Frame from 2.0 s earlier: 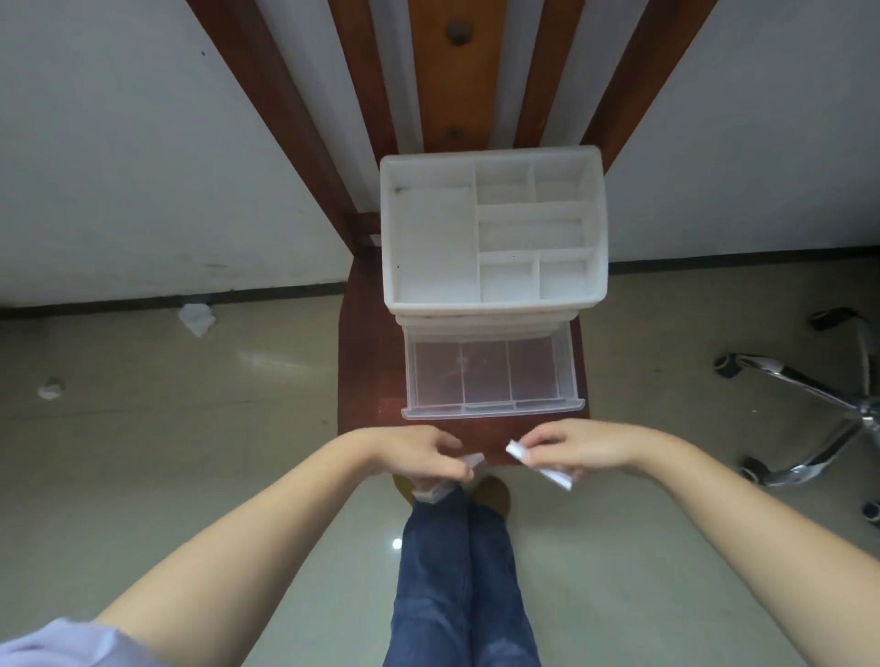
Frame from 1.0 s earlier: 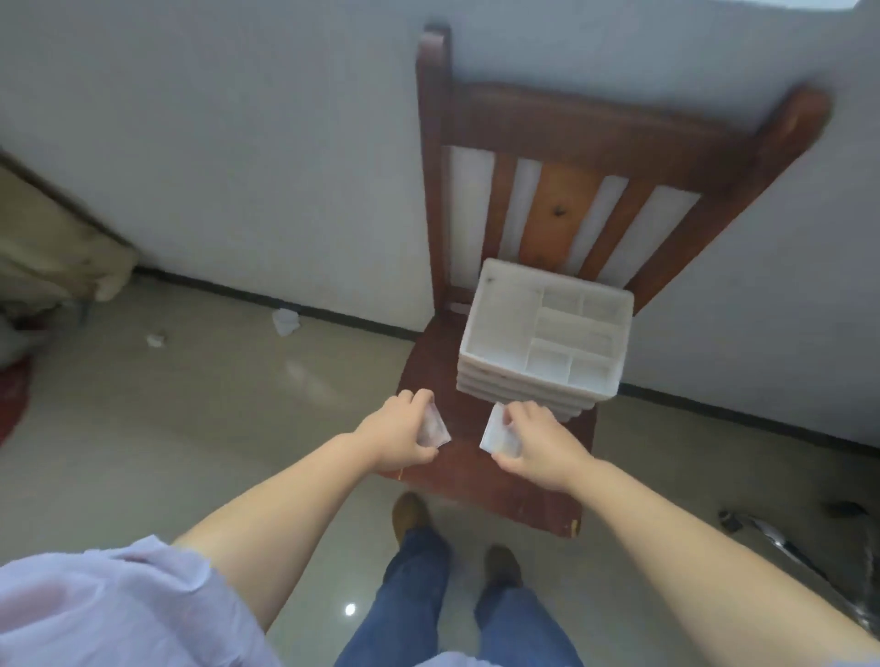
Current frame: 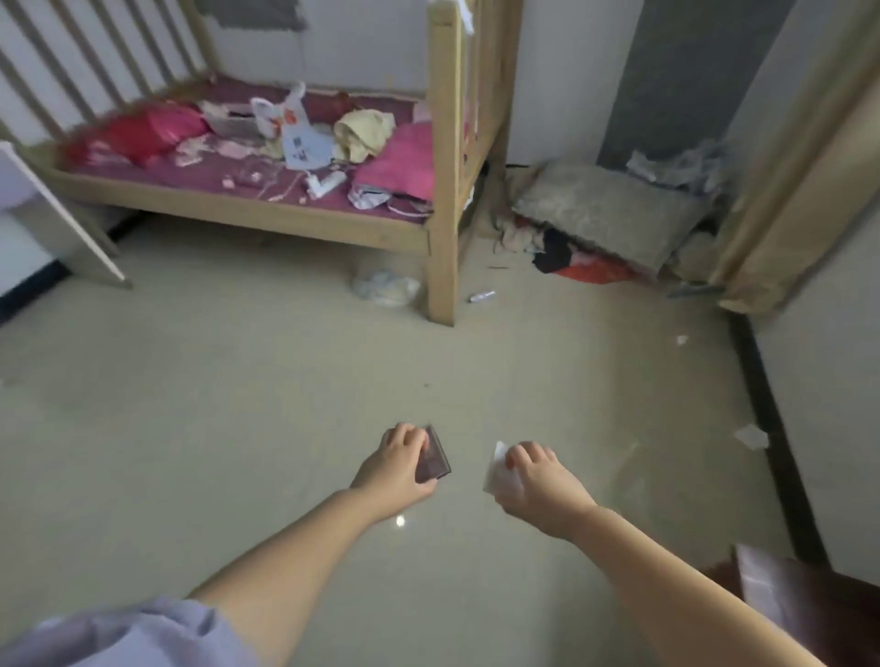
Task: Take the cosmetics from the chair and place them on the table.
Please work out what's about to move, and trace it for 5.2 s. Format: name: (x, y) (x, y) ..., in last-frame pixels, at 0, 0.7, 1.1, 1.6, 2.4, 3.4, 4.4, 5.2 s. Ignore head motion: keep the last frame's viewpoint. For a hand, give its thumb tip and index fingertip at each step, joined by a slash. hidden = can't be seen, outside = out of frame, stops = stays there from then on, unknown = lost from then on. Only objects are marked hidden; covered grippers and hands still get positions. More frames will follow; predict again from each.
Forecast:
dark nine-pan eyeshadow palette: (430, 455) (121, 380) (9, 351) outside outside outside hidden hidden
clear pastel eyeshadow palette: (502, 472) (199, 349) (77, 317) outside outside outside hidden hidden
left hand: (433, 475)/(421, 447) (130, 387)/(111, 376) (20, 354)/outside outside outside outside outside (30, 325)/(68, 313)
right hand: (498, 487)/(508, 450) (198, 361)/(199, 338) (80, 323)/(76, 312) outside outside outside outside outside/(26, 389)

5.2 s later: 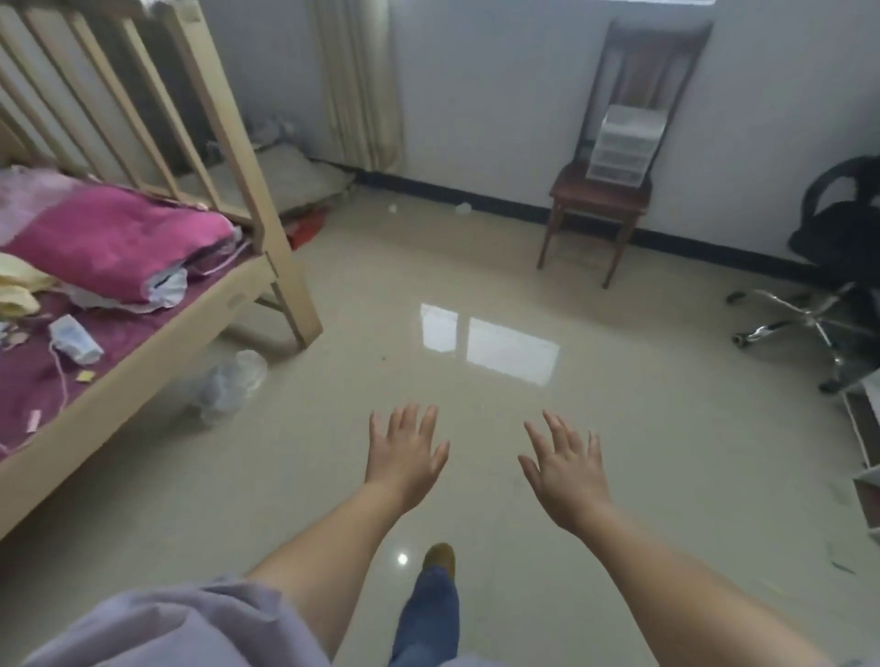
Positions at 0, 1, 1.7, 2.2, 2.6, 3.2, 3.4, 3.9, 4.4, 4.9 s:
rose-brown four-pan palette: hidden hidden hidden hidden hidden (611, 149) (606, 177) (608, 174) (599, 185) (601, 170)
silver mirrored contour compact: hidden hidden hidden hidden hidden (623, 169) (619, 180) (625, 170) (617, 188) (617, 168)
left hand: (443, 437)/(429, 400) (588, 171)/(582, 160) (608, 121)/(608, 114) (605, 140)/(615, 128) (601, 147)/(614, 129) (605, 156)/(618, 150) (602, 178)/(609, 173) (606, 175)/(608, 170) (600, 181)/(593, 186) (599, 170)/(599, 165)
right hand: (524, 452)/(531, 416) (636, 184)/(642, 177) (637, 144)/(643, 147) (621, 172)/(618, 176) (615, 175)/(614, 172) (626, 174)/(620, 171) (619, 185)/(618, 183) (622, 175)/(625, 172) (614, 186)/(617, 192) (617, 171)/(618, 170)

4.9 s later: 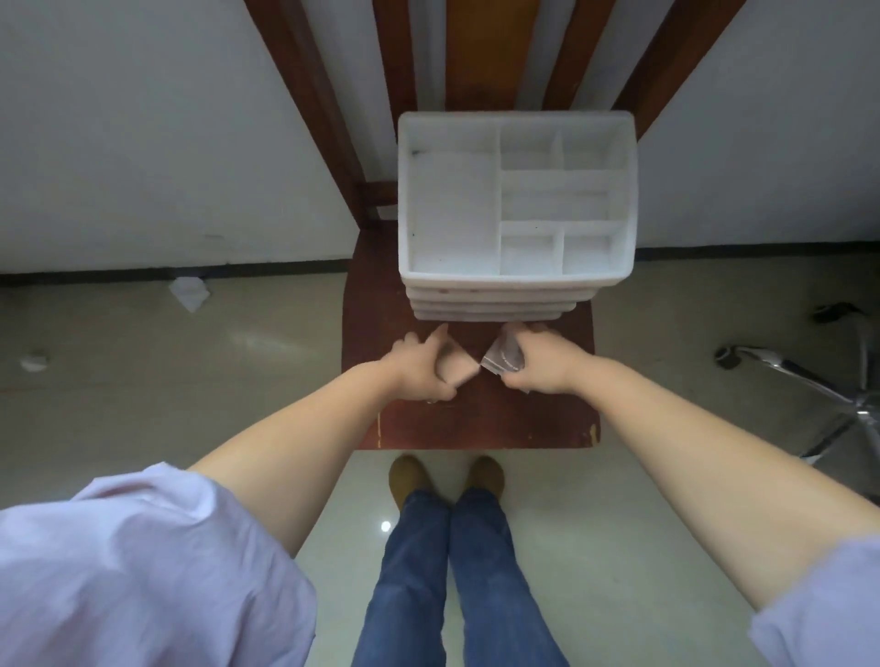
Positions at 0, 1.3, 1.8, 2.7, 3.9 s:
rose-brown four-pan palette: (457, 364) outside hidden hidden hidden
silver mirrored contour compact: (502, 355) outside hidden hidden hidden
left hand: (451, 394)/(443, 317) outside unknown
right hand: (506, 380)/(503, 329) outside outside unknown

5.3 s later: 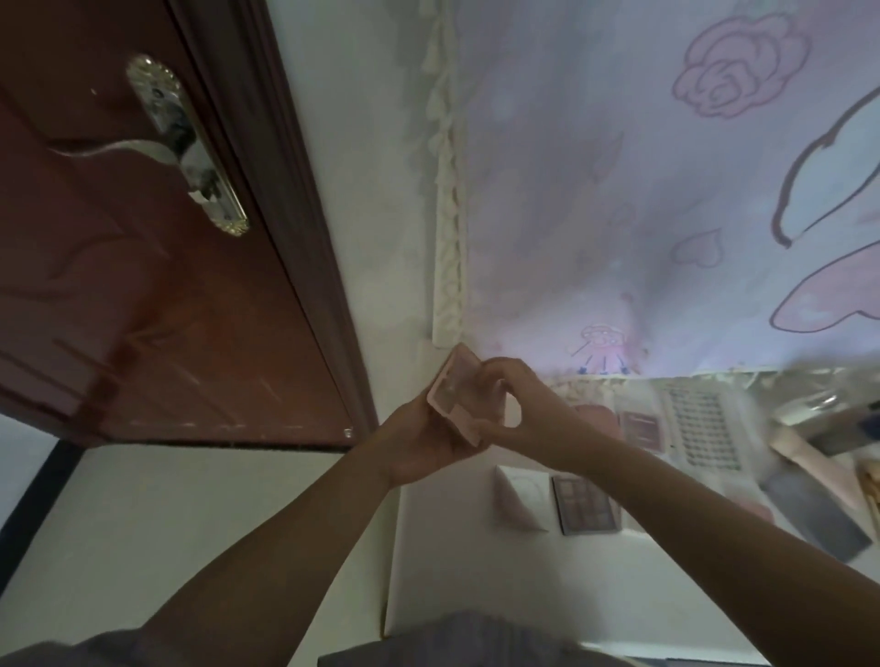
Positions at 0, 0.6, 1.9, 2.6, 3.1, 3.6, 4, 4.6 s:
silver mirrored contour compact: (524, 498) (524, 498) (509, 496) (476, 468) (459, 468) (455, 488) (441, 462) (444, 464)
left hand: (457, 368)/(495, 385) (431, 388)/(458, 398) (484, 484)/(499, 481) (481, 444)/(508, 453) (456, 432)/(498, 454) (435, 472)/(459, 473) (418, 457)/(438, 448) (421, 464)/(441, 452)
right hand: (468, 422)/(474, 379) (504, 373)/(494, 371) (508, 525)/(509, 495) (472, 495)/(481, 457) (460, 450)/(461, 438) (477, 451)/(470, 456) (466, 429)/(468, 441) (479, 470)/(467, 466)

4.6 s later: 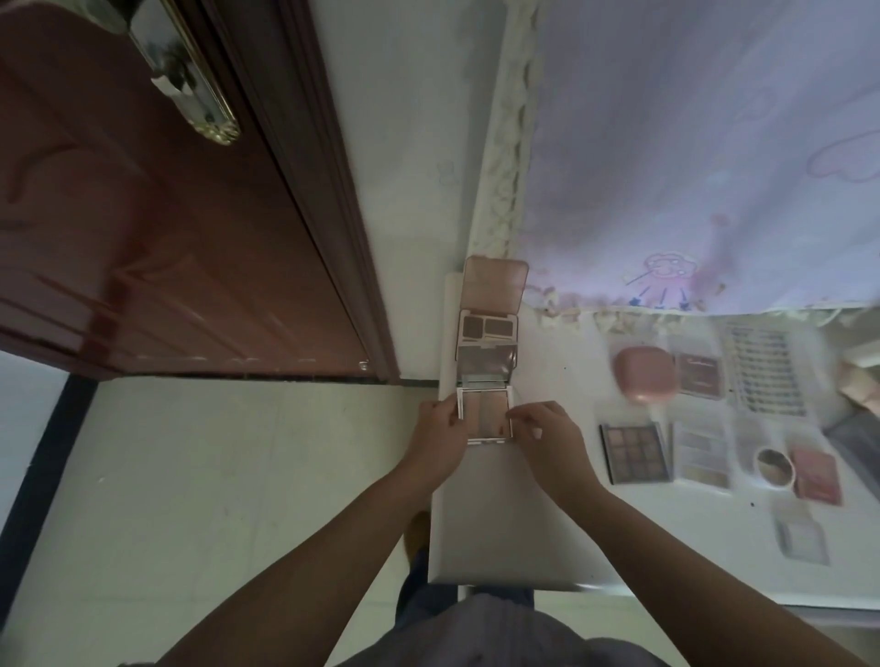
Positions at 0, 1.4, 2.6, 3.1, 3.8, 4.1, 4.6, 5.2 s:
dark nine-pan eyeshadow palette: (634, 452) (556, 479) (468, 496) stops
rounded pink powder compact: (645, 374) (645, 374) (645, 374) (641, 378) (652, 374) (615, 362) (550, 328) (551, 332)
left hand: (458, 414)/(478, 400) (534, 453)/(585, 472) (535, 500)/(557, 511) (618, 383)/(627, 379) (621, 356)/(656, 364) (592, 357)/(626, 364) (566, 336)/(568, 319) (655, 372)/(667, 371)
right hand: (521, 420)/(507, 415) (598, 427)/(574, 425) (567, 450)/(570, 433) (632, 392)/(617, 354) (670, 365)/(662, 337) (638, 319)/(626, 313) (564, 288)/(568, 296) (690, 380)/(685, 365)

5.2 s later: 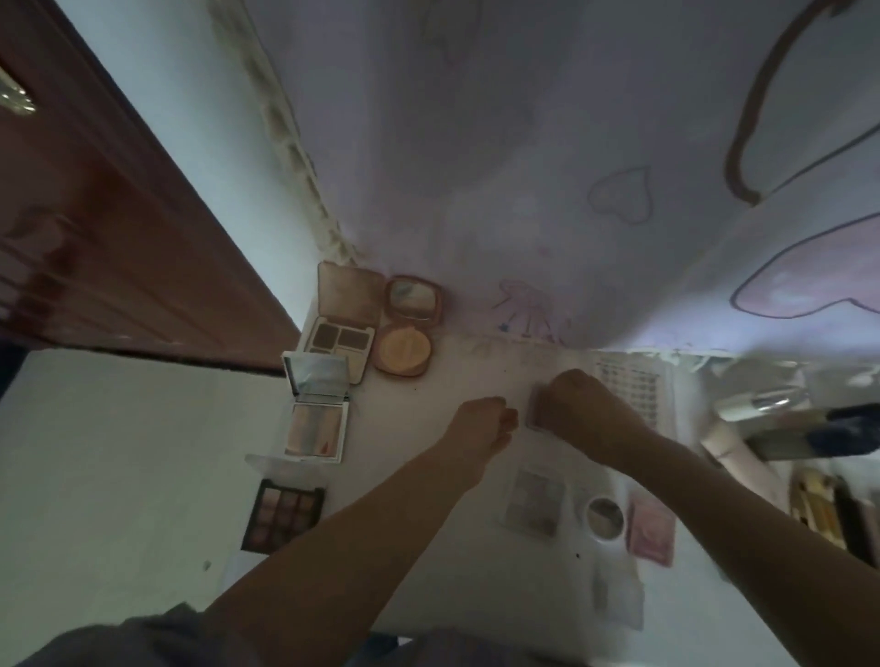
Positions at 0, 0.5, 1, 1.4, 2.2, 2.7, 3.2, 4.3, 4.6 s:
clear pastel eyeshadow palette: (535, 502) (535, 502) (535, 502) (535, 502) (535, 502) (535, 502) (526, 502) (393, 428) (382, 416)
small square mauve eyeshadow palette: (543, 408) (507, 396) (473, 380) (475, 371) (456, 361) (457, 352) (457, 352) hidden hidden
left hand: (503, 404)/(515, 405) (488, 383)/(520, 400) (455, 371)/(490, 380) (461, 360)/(496, 369) (442, 374)/(452, 380) (444, 391)/(457, 392) (495, 500)/(515, 506) (368, 452)/(387, 453) (373, 444)/(379, 443)
right hand: (543, 416)/(546, 399) (497, 420)/(503, 385) (458, 406)/(471, 356) (468, 393)/(469, 366) (486, 319)/(483, 330) (505, 327)/(502, 328) (519, 529)/(525, 485) (420, 365)/(424, 371) (413, 354)/(408, 341)

